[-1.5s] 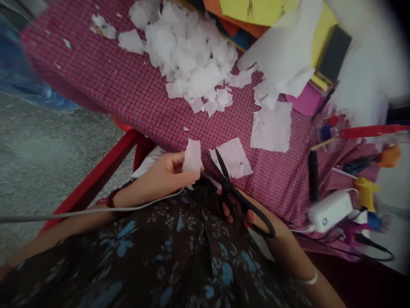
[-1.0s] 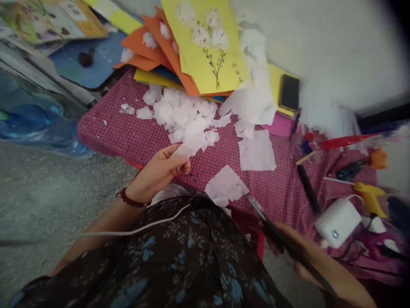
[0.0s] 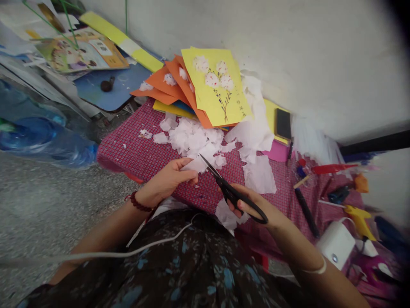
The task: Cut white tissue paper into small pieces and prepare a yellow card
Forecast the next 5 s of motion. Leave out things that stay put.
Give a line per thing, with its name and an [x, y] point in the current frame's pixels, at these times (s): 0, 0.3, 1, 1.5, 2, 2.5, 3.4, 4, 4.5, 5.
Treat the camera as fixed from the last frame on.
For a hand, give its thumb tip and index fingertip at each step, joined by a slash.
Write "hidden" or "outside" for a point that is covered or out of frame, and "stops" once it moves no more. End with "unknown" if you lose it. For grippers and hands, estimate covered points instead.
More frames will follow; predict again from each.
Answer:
black-handled scissors: [228, 190] [227, 185] [224, 187] [225, 178] [234, 179] [249, 191] [285, 224] [264, 264] [254, 265] [252, 261]
white tissue strip: [195, 165] [198, 161] [197, 159] [197, 156] hidden hidden hidden hidden hidden hidden
small white tissue sheet: [227, 215] [227, 215] [227, 215] [227, 215] [227, 215] [227, 215] [227, 215] [237, 209] [229, 212] [228, 215]
left hand: [200, 175]/[198, 175] [197, 167]/[196, 170] [202, 161]/[199, 168] [200, 153]/[202, 161] [197, 153]/[198, 142] [216, 157]/[216, 152] [220, 215]/[214, 219] [231, 224]/[222, 226] [226, 226]/[222, 232] [228, 237]/[227, 230]
right hand: [237, 204]/[226, 199] [233, 197]/[226, 194] [229, 199]/[221, 194] [231, 189]/[219, 182] [251, 191]/[224, 189] [276, 209]/[237, 204] [305, 249]/[268, 226] [281, 292]/[256, 264] [266, 290]/[243, 261] [262, 282]/[239, 258]

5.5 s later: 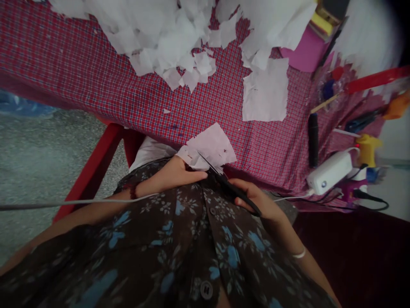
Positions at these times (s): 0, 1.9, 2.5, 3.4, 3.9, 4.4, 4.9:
black-handled scissors: [226, 185] [231, 145] [166, 149] [164, 146] [158, 113] [171, 85] [187, 82]
small white tissue sheet: [210, 148] [197, 134] stops
white tissue strip: hidden [116, 55] [105, 118] [79, 109] outside outside outside
left hand: [208, 173]/[212, 164] [146, 62]/[138, 57] [111, 116]/[107, 117] [80, 107]/[78, 104] outside outside outside
right hand: [233, 201]/[219, 189] [254, 172]/[211, 155] [179, 152]/[161, 164] [174, 157]/[158, 153] [171, 137]/[151, 131] [172, 105]/[157, 99] [181, 95]/[175, 96]

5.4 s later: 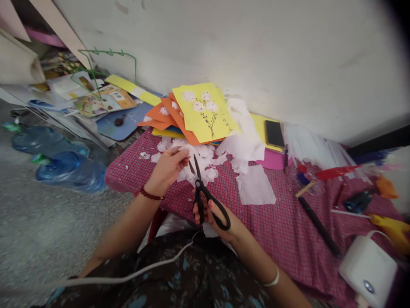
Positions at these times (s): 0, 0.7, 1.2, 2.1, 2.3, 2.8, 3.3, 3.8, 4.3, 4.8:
black-handled scissors: [202, 191] [203, 183] [210, 186] [258, 254] [251, 269] [257, 279] [263, 303] [242, 297] [246, 301] [240, 292]
small white tissue sheet: [209, 230] [209, 230] [209, 230] [209, 230] [223, 224] [219, 227] [221, 234] [223, 244] [228, 249] [225, 247]
left hand: [190, 151]/[185, 151] [195, 158]/[191, 152] [186, 158]/[186, 151] [207, 231]/[195, 248] [217, 233]/[201, 245] [212, 233]/[203, 233] [219, 241]/[221, 250] [221, 248]/[219, 245] [230, 256]/[226, 251] [231, 261]/[233, 255]
right hand: [208, 201]/[196, 197] [206, 188]/[196, 188] [224, 189]/[202, 189] [276, 281]/[249, 254] [271, 302]/[243, 272] [276, 307]/[246, 277] outside/[252, 297] outside/[233, 289] outside/[235, 291] outside/[233, 292]

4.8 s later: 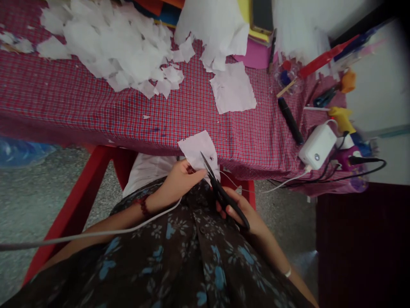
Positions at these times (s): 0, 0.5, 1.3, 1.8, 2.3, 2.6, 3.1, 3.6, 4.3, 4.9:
black-handled scissors: [220, 192] [219, 191] [213, 182] [217, 131] [199, 129] [207, 99] [196, 131] [164, 92] [158, 71] [143, 72]
small white tissue sheet: [199, 152] [197, 153] [192, 153] [175, 95] [139, 61] [141, 72] [130, 50] [102, 31] [86, 13] [81, 16]
left hand: [209, 171]/[211, 167] [198, 155]/[200, 161] [196, 157]/[198, 166] [181, 105]/[177, 116] [154, 78]/[148, 79] [147, 95]/[143, 94] [140, 77]/[132, 70] [122, 59]/[117, 51] [91, 25]/[83, 29] [92, 20]/[86, 34]
right hand: [225, 208]/[213, 194] [230, 210]/[210, 193] [218, 199]/[205, 185] [234, 140]/[203, 140] [216, 132]/[190, 147] [227, 104]/[193, 117] [212, 145]/[189, 146] [173, 94]/[169, 120] [164, 71]/[155, 96] [150, 75]/[148, 100]

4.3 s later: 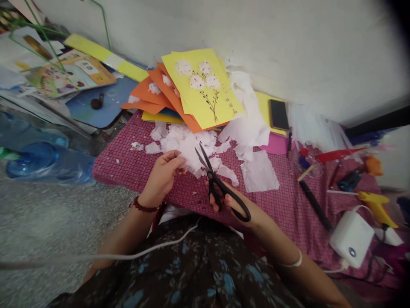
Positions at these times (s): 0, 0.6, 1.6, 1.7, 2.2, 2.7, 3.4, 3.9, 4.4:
black-handled scissors: [216, 183] [207, 182] [210, 181] [209, 182] [209, 180] [211, 173] [268, 182] [273, 207] [252, 213]
small white tissue sheet: [188, 160] [185, 158] [181, 153] [182, 155] [185, 154] [186, 145] hidden hidden hidden
narrow white tissue scrap: [229, 174] [229, 174] [229, 174] [229, 174] [229, 174] [229, 174] [229, 174] [230, 174] [220, 165]
left hand: [187, 160]/[181, 158] [187, 156]/[181, 158] [184, 151]/[176, 148] [185, 153]/[179, 150] [188, 153]/[183, 156] [187, 146]/[184, 148] [200, 150]/[200, 146] [227, 173]/[230, 172] [223, 173]/[219, 161]
right hand: [224, 197]/[209, 190] [214, 194]/[204, 192] [221, 191]/[206, 189] [220, 194]/[205, 190] [205, 195]/[203, 184] [211, 184]/[205, 178] [285, 196]/[253, 180] [288, 227]/[259, 209] [267, 235]/[241, 219]

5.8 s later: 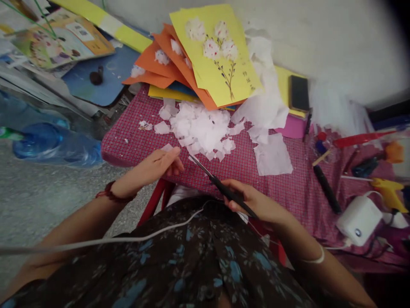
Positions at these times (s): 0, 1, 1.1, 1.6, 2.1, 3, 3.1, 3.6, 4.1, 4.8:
black-handled scissors: [221, 187] [251, 199] [250, 199] [246, 198] [236, 175] [240, 155] [240, 155] [241, 159] [247, 153] [307, 197]
narrow white tissue scrap: [168, 149] [219, 170] [219, 174] [214, 178] [211, 156] hidden hidden hidden hidden hidden
left hand: [184, 152]/[186, 176] [216, 175]/[225, 161] [215, 180]/[230, 164] [207, 185]/[231, 166] [206, 165]/[227, 144] [165, 145]/[167, 142] [166, 146]/[167, 142] [167, 154]/[167, 153] [207, 121]/[212, 103] [259, 183]/[258, 185]
right hand: [226, 205]/[216, 192] [280, 230]/[239, 196] [279, 227]/[239, 197] [278, 221]/[239, 203] [255, 191]/[230, 183] [263, 159]/[229, 160] [262, 161]/[229, 161] [259, 168]/[228, 164] [271, 163]/[233, 159] [304, 201]/[296, 189]

